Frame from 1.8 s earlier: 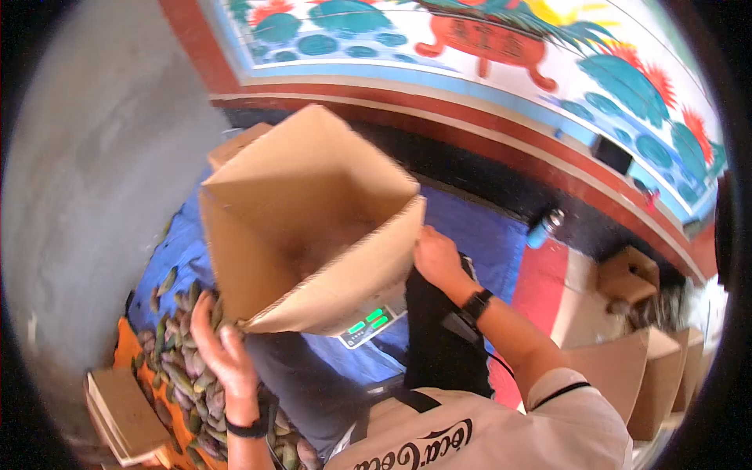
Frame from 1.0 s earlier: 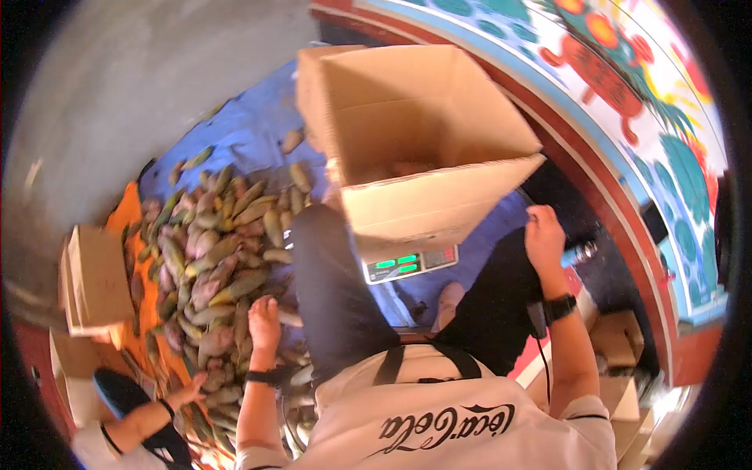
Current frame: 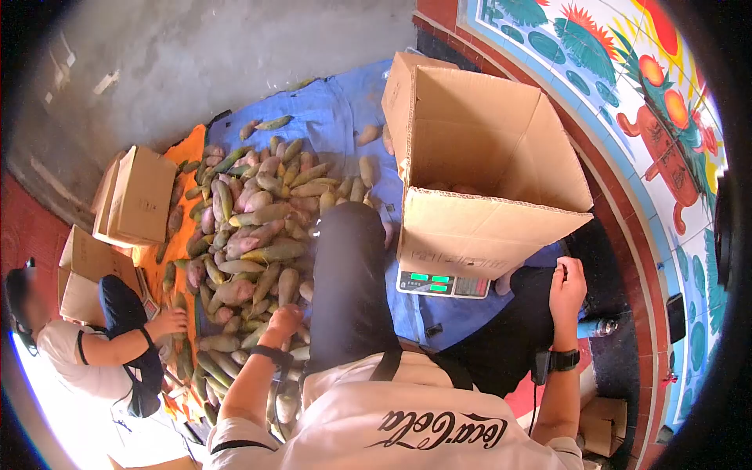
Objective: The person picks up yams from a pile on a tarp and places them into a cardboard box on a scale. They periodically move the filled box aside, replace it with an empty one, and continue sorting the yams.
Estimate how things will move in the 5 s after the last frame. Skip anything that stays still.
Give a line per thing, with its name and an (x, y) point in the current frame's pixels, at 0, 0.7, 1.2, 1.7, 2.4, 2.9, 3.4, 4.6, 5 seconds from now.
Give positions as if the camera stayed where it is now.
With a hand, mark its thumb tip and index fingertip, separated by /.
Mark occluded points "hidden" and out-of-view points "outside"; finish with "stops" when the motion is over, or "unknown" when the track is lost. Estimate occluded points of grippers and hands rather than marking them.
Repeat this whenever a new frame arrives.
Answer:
left hand: (301, 316)/(299, 314) (323, 316)/(321, 314) (338, 327)/(337, 316) (350, 323)/(355, 314) (317, 333)/(314, 317) (295, 329)/(280, 318) (272, 330)/(262, 320) (331, 347)/(332, 340) (316, 339)/(312, 335)
right hand: (563, 266)/(563, 260) (580, 268)/(579, 266) (579, 267)/(579, 269) (583, 269)/(583, 272) (576, 266)/(575, 267) (572, 258)/(571, 259) (565, 255)/(564, 255) stops

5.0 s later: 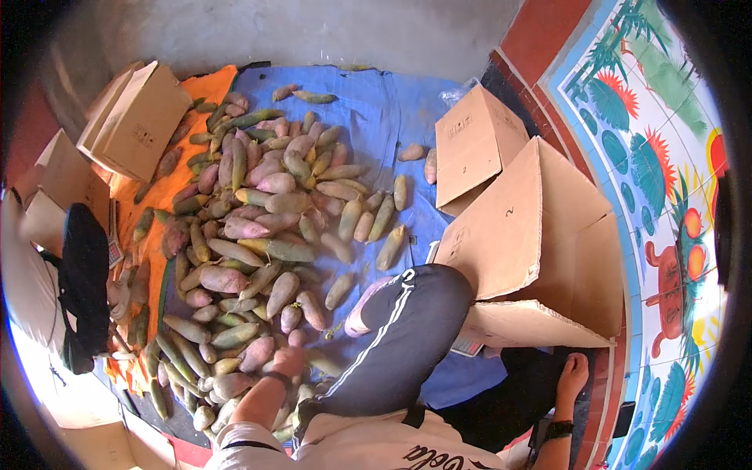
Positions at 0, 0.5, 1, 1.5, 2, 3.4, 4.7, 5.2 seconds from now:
left hand: (301, 357)/(297, 351) (252, 299)/(237, 298) (231, 295)/(230, 298) (271, 348)/(265, 347) (271, 346)/(271, 342) (283, 328)/(277, 314) (304, 302)/(299, 287) (339, 261)/(312, 227)

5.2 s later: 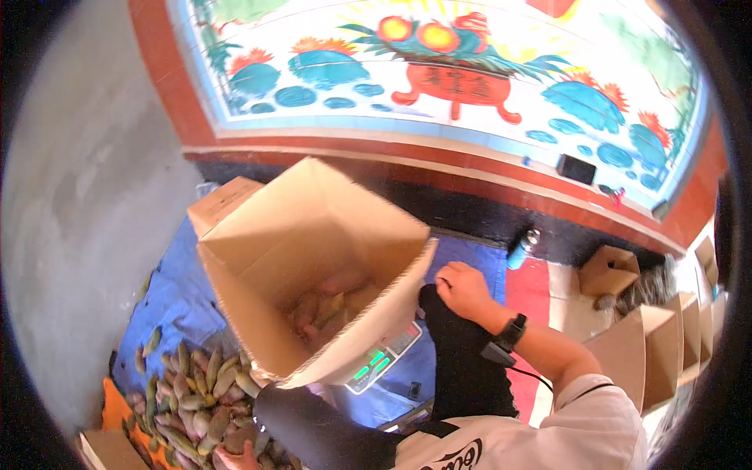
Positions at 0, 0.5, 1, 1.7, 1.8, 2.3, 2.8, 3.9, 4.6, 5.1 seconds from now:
plump brown tapered yam: (239, 439) hidden hidden (272, 335) (273, 341) (319, 346) stops
long tan yam with root tail: hidden hidden hidden hidden hidden hidden hidden (303, 451) (302, 433) (196, 368)

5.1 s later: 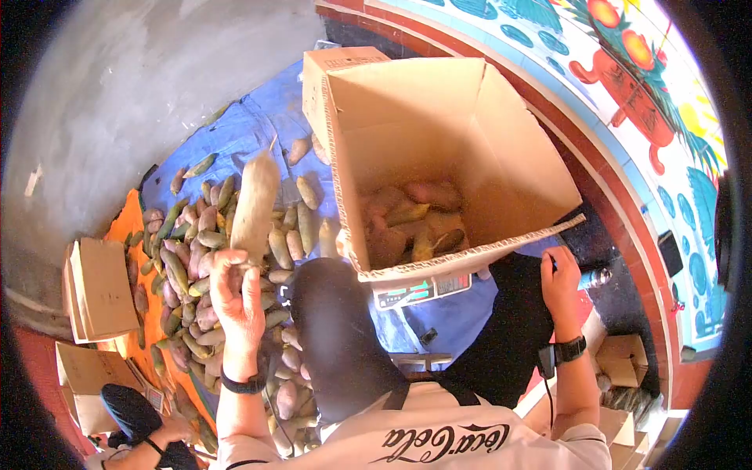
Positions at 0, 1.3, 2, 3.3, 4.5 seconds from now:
left hand: (253, 272)/(242, 254) (293, 366)/(293, 366) (294, 377)/(287, 375) (263, 364)/(252, 355) (253, 324)/(239, 324)

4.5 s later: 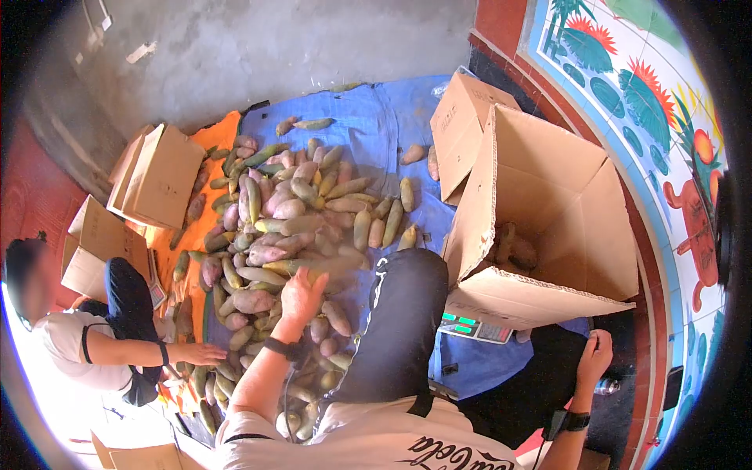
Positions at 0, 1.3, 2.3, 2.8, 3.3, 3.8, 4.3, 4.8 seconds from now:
left hand: (325, 278)/(309, 272) (366, 262)/(362, 252) (303, 344)/(294, 337) (301, 351)/(293, 339) (298, 355)/(293, 348) (286, 342)/(283, 340) (297, 316)/(295, 310) (302, 330)/(303, 321)

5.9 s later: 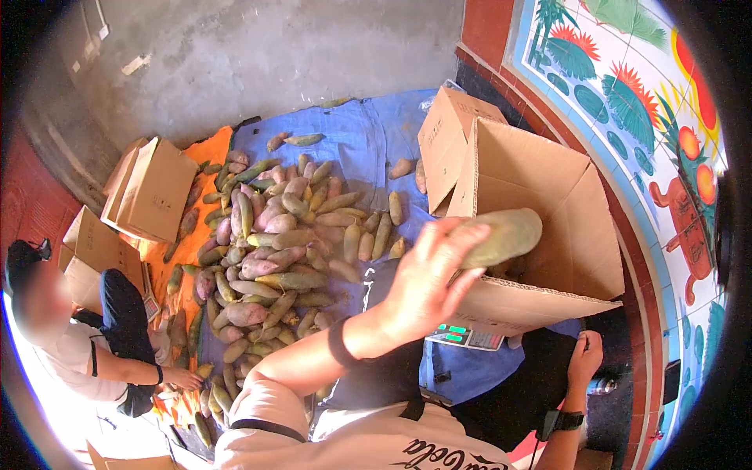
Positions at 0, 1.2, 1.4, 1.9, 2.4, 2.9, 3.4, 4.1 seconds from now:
green oblong yam: (498, 237) hidden hidden (476, 244) stops
left hand: (472, 271)/(479, 229) (439, 300)/(430, 251) (425, 297)/(419, 249) (403, 307)/(406, 259) (423, 306)/(423, 258) (412, 298)/(414, 255) (336, 300)/(330, 285) (320, 369)/(317, 367)

